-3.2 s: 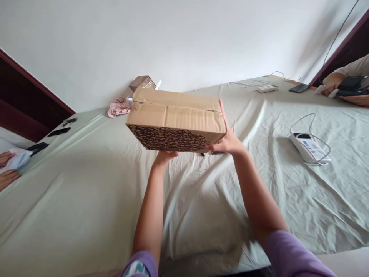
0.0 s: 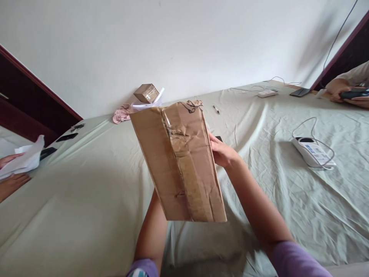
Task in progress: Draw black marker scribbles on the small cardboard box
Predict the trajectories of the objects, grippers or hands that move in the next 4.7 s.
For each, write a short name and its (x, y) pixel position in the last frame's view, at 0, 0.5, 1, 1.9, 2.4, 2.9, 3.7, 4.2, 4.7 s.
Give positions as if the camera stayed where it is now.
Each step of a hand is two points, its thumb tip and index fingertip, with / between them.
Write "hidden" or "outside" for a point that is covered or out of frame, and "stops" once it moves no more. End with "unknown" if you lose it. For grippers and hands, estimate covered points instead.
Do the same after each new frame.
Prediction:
small cardboard box with black scribbles: (182, 162) (191, 138) (193, 140) (191, 138) (174, 147) (177, 146) (180, 143) (176, 144) (175, 143)
black marker: (202, 155) (202, 155) (202, 155) (202, 155) (202, 155) (202, 153) (211, 159) stops
right hand: (206, 146)/(186, 127) (211, 159)/(194, 131) (208, 164)/(199, 125) (203, 161)/(209, 103) (198, 147)/(201, 135) (196, 148)/(197, 149) (203, 154)/(199, 146) (208, 151)/(204, 147) (195, 139)/(195, 142)

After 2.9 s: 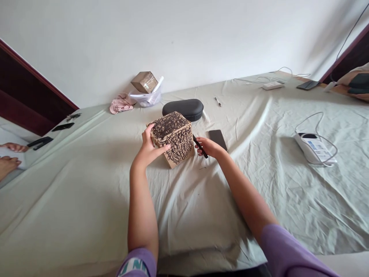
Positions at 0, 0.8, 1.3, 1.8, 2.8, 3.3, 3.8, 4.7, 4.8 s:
small cardboard box with black scribbles: (174, 138) (179, 135) (174, 136) (173, 135) (173, 135) (173, 133) (177, 131) stops
black marker: (200, 147) (210, 150) (206, 145) (207, 137) (202, 146) (208, 142) (214, 133) (208, 133) (217, 128)
black marker cap: hidden hidden (201, 146) (201, 146) (201, 146) (201, 146) (204, 127) (171, 128) (171, 129)
left hand: (168, 147)/(154, 124) (178, 152)/(166, 135) (167, 147)/(163, 135) (165, 146)/(165, 136) (162, 144)/(167, 137) (167, 148)/(158, 137) (166, 146)/(152, 134) (168, 129)/(167, 125) (168, 131)/(167, 127)
right hand: (195, 141)/(196, 142) (202, 148)/(198, 139) (207, 144)/(204, 141) (194, 132)/(194, 135) (190, 146)/(192, 148) (201, 141)/(200, 140) (203, 130)/(207, 126) (191, 130)/(191, 129) (198, 127)/(197, 125)

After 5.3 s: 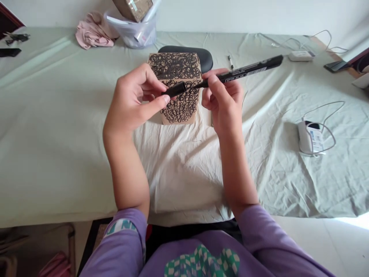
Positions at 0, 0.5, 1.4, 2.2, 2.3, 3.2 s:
black marker: (241, 72) (238, 76) (236, 99) (232, 83) (222, 92) (200, 119)
black marker cap: (175, 90) (181, 96) (181, 97) (218, 74) (213, 83) hidden
left hand: (171, 101)/(162, 93) (173, 107)/(167, 100) (172, 106)/(170, 99) (161, 106)/(131, 55) (163, 110)/(138, 61) (177, 118)/(166, 94)
right hand: (209, 70)/(205, 80) (204, 76)/(199, 84) (216, 80)/(200, 85) (238, 74)/(228, 75) (224, 85)/(216, 84) (211, 122)/(223, 110)

